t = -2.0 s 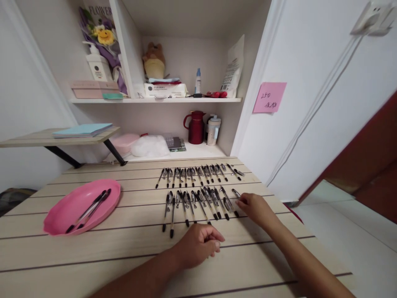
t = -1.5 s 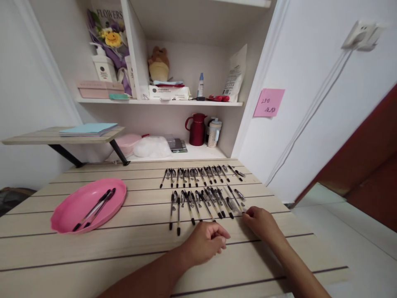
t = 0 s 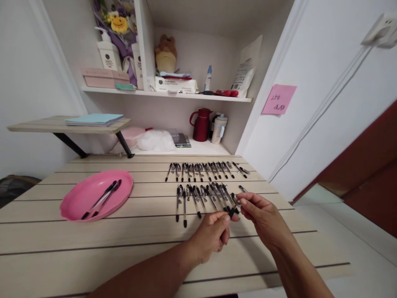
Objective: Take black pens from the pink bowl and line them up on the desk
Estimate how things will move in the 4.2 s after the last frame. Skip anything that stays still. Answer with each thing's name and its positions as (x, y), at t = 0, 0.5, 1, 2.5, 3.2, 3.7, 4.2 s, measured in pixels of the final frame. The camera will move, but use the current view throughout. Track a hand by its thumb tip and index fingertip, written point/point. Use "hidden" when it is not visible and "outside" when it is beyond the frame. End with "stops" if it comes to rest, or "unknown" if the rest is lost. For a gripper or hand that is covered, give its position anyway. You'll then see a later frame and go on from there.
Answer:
right hand: (240, 201)/(237, 197) (237, 208)/(234, 210) (242, 205)/(234, 205) (248, 187)/(248, 191) (230, 202)/(224, 198) (233, 200)/(229, 195) (241, 190)/(244, 192)

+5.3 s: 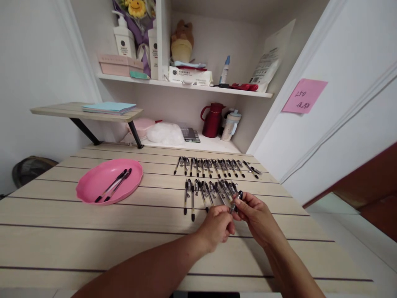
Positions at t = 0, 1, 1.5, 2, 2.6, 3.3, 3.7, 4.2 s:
black pen with clear barrel: (232, 209) (170, 154) (118, 181) (116, 184) stops
black pen with clear barrel: hidden (240, 202) (240, 202) (240, 202) (241, 194) (218, 201) (215, 216) (213, 212)
clear and black pen cap: (238, 200) (175, 148) (121, 175) hidden hidden hidden hidden hidden
left hand: (232, 220)/(237, 219) (169, 161)/(171, 164) (122, 178)/(118, 184) (210, 219)/(213, 222) (235, 245)/(239, 249) (212, 196)/(217, 195) (218, 201)/(222, 205) (217, 200)/(222, 205)

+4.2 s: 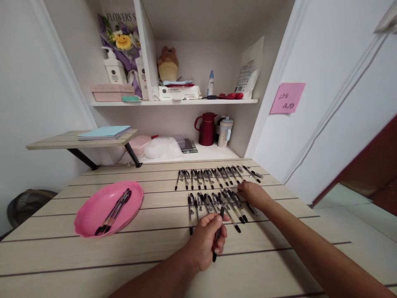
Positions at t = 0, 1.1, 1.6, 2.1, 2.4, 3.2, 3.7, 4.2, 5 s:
black pen with clear barrel: (218, 233) (222, 226) (223, 226) (223, 226) (223, 222) stops
right hand: (242, 191)/(241, 195) (232, 202)/(229, 202) (231, 203)/(229, 203) (229, 206)/(228, 207) (228, 206)/(229, 211) (230, 209)/(226, 208) (231, 207)/(226, 207) (229, 210)/(226, 209) (247, 196)/(251, 201)

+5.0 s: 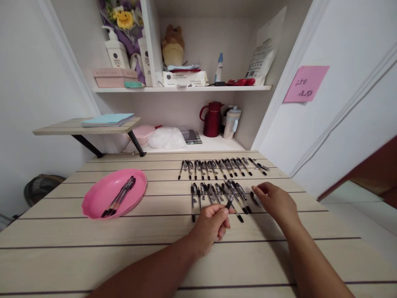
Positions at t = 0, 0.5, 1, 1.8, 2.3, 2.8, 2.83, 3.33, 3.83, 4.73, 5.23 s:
black pen with clear barrel: (226, 209) (227, 211) (227, 211) (226, 210) (227, 211) (226, 211) (226, 210) (147, 162) (114, 200) (121, 197) (121, 197)
black pen with clear barrel: hidden hidden hidden hidden hidden hidden hidden hidden (239, 202) (240, 197) (239, 182)
clear and black pen cap: (255, 197) (247, 184) (239, 190) (233, 200) (233, 199) (232, 198) (232, 198) (158, 154) (126, 186) hidden hidden
left hand: (228, 209)/(233, 214) (229, 211)/(234, 215) (228, 211)/(234, 216) (230, 214)/(230, 224) (230, 216)/(232, 215) (229, 213)/(227, 209) (229, 212)/(227, 208) (153, 167)/(152, 167) (122, 184)/(120, 188) (229, 237)/(237, 239) (224, 219)/(227, 215)
right hand: (252, 187)/(255, 192) (245, 187)/(248, 187) (236, 194)/(234, 189) (230, 205)/(230, 205) (230, 205)/(229, 204) (230, 204)/(229, 203) (231, 203)/(230, 203) (243, 193)/(238, 192) (246, 189)/(242, 190) (244, 198)/(249, 207) (242, 193)/(247, 202)

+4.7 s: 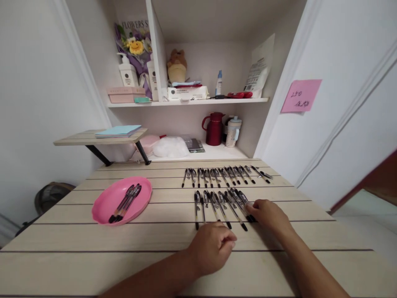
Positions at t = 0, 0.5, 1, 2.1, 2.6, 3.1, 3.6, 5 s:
black pen with clear barrel: (244, 205) (242, 189) (211, 225) (221, 241) (221, 239) (223, 225) (223, 233) (222, 233)
left hand: (233, 244)/(241, 247) (227, 225)/(231, 222) (209, 201)/(212, 207) (226, 222)/(229, 230) (228, 224)/(229, 231) (228, 225)/(224, 229) (228, 223)/(229, 233) (229, 224)/(230, 231)
right hand: (248, 206)/(254, 216) (246, 201)/(251, 210) (246, 194)/(247, 201) (238, 196)/(237, 195) (231, 204)/(231, 206) (230, 208)/(234, 213) (235, 211)/(231, 208) (235, 210)/(231, 209)

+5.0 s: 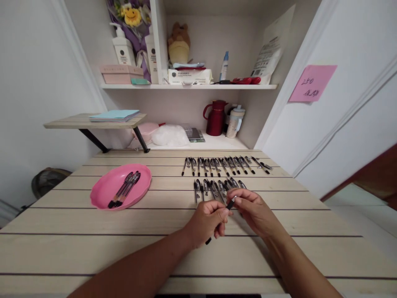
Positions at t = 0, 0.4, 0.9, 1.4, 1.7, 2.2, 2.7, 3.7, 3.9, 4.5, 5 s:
black pen with clear barrel: (221, 219) (221, 219) (215, 211) (215, 208) (212, 206) (211, 204) (213, 207) (217, 202) (218, 201) (218, 200) (187, 166)
clear and black pen cap: hidden hidden hidden hidden hidden hidden (233, 175) (227, 182) (225, 186) (224, 188) (198, 160)
left hand: (229, 211)/(229, 217) (228, 209)/(228, 217) (221, 205)/(224, 205) (219, 200)/(222, 198) (216, 197)/(219, 195) (216, 196)/(219, 194) (219, 200)/(222, 200) (220, 203)/(223, 202) (220, 203)/(223, 203) (218, 204)/(222, 206) (182, 173)/(185, 169)
right hand: (236, 198)/(231, 197) (237, 194)/(233, 194) (245, 186)/(246, 183) (239, 178)/(236, 177) (230, 181)/(229, 178) (223, 180)/(225, 181) (232, 168)/(233, 175) (229, 175)/(227, 171) (226, 181)/(223, 176) (226, 187)/(223, 186) (244, 177)/(237, 177)

